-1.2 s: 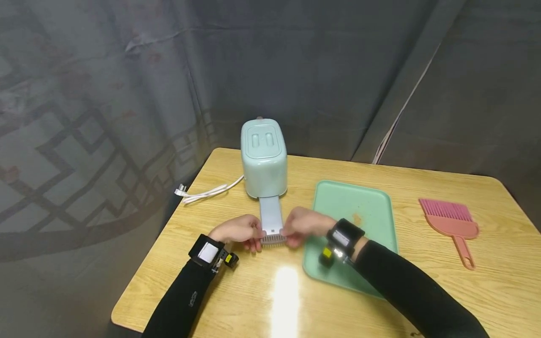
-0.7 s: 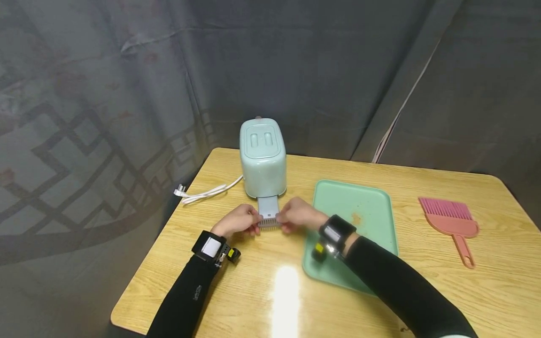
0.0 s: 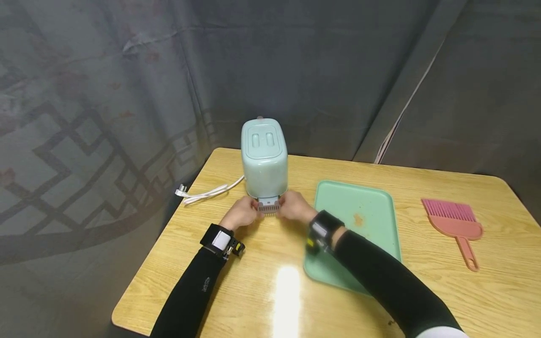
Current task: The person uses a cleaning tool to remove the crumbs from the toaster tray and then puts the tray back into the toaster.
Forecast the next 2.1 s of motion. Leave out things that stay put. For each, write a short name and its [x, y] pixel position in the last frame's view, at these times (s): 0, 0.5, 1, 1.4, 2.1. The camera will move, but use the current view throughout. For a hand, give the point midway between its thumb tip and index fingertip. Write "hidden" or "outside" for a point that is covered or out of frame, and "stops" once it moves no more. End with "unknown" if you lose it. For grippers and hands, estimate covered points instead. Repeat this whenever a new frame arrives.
left hand: [263, 216] [261, 211] [262, 209] [260, 208] [253, 187]
right hand: [280, 213] [281, 208] [280, 205] [281, 203] [285, 181]

